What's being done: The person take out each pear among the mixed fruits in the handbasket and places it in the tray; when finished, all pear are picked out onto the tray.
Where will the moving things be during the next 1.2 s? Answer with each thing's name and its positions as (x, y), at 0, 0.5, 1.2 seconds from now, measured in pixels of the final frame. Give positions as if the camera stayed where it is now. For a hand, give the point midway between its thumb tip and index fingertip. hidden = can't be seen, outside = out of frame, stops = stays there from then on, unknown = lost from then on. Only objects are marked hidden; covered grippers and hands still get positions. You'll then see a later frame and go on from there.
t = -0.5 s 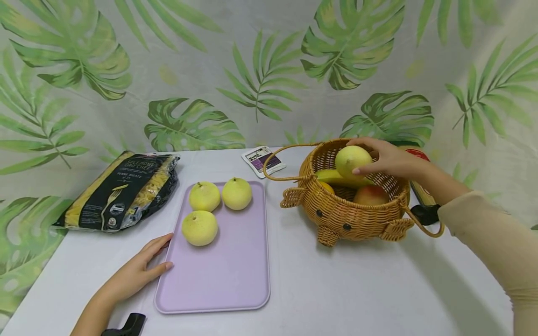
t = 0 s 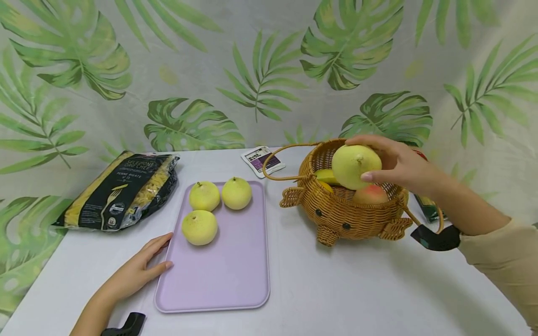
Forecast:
yellow-green pear: (356, 166) (295, 207) (242, 222)
right hand: (356, 159) (295, 198) (244, 211)

